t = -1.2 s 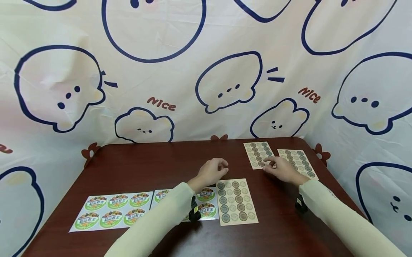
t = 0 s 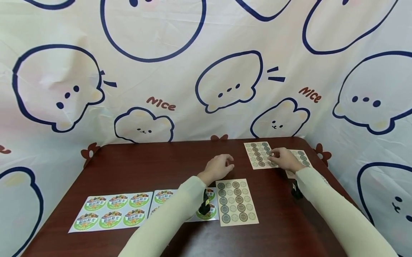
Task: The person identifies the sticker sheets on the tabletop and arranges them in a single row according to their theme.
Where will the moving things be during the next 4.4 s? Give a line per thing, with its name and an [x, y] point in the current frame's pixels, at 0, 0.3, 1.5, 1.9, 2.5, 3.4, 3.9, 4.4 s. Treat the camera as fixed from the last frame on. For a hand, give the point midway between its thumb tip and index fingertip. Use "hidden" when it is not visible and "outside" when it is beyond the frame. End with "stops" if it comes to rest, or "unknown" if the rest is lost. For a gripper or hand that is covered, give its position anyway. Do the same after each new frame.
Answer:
beige sheet of round brown stickers: [261, 155] [261, 155] [247, 158] [243, 159] [234, 162] stops
left hand: [230, 163] [233, 163] [220, 161] stops
right hand: [265, 155] [265, 153] [250, 160] [246, 161] [237, 163] stops

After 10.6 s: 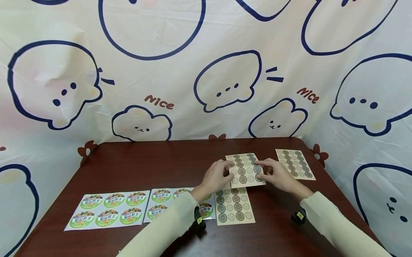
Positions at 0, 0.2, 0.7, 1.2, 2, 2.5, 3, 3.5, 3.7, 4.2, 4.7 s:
beige sheet of round brown stickers: [245, 170] [246, 172] [249, 175] [252, 177] [257, 184] [261, 188] [265, 193] [267, 196] stops
left hand: [230, 170] [231, 171] [234, 175] [238, 177] [242, 183] [246, 187] [249, 192] [250, 197] [250, 198] stops
right hand: [251, 169] [252, 172] [256, 175] [259, 178] [264, 184] [269, 188] [273, 193] [273, 197] [272, 199] stops

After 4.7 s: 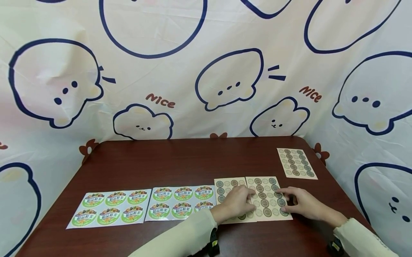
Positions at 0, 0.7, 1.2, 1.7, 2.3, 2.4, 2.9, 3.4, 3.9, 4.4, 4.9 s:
beige sheet of round brown stickers: [297, 163] [297, 163] [297, 163] [297, 163] [297, 163] [297, 163] [296, 163] [294, 162] [283, 160] [269, 158] [253, 158]
left hand: [250, 200] [251, 202] [251, 202] [252, 195] [252, 189] [252, 188] [254, 182] [251, 180] [242, 172] [232, 168] [223, 162]
right hand: [273, 200] [273, 200] [273, 200] [274, 194] [283, 178] [286, 176] [300, 167] [299, 167] [288, 164] [274, 163] [257, 163]

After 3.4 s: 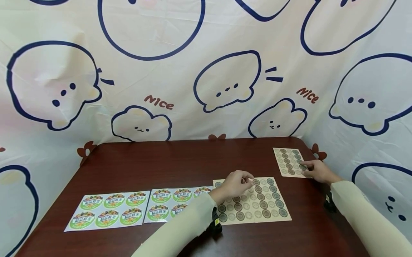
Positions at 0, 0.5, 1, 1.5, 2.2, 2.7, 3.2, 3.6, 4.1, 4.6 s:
beige sheet of round brown stickers: [292, 163] [281, 160] [268, 159] [251, 159] [235, 160] stops
left hand: [250, 181] [240, 173] [230, 169] [221, 163] stops
right hand: [297, 168] [286, 165] [272, 164] [255, 164] [239, 162] stops

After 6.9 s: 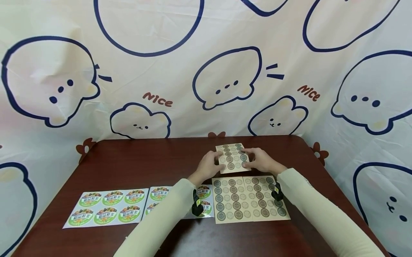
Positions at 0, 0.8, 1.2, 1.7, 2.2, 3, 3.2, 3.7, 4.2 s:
beige sheet of round brown stickers: [233, 158] [234, 160] [235, 162] [239, 165] [241, 167] [249, 170] [252, 171] [258, 173] [265, 175]
left hand: [220, 159] [221, 159] [222, 161] [224, 165] [227, 167] [236, 169] [239, 170] [244, 173] [251, 175]
right hand: [237, 157] [239, 160] [240, 162] [243, 164] [247, 167] [256, 171] [258, 171] [265, 173] [272, 174]

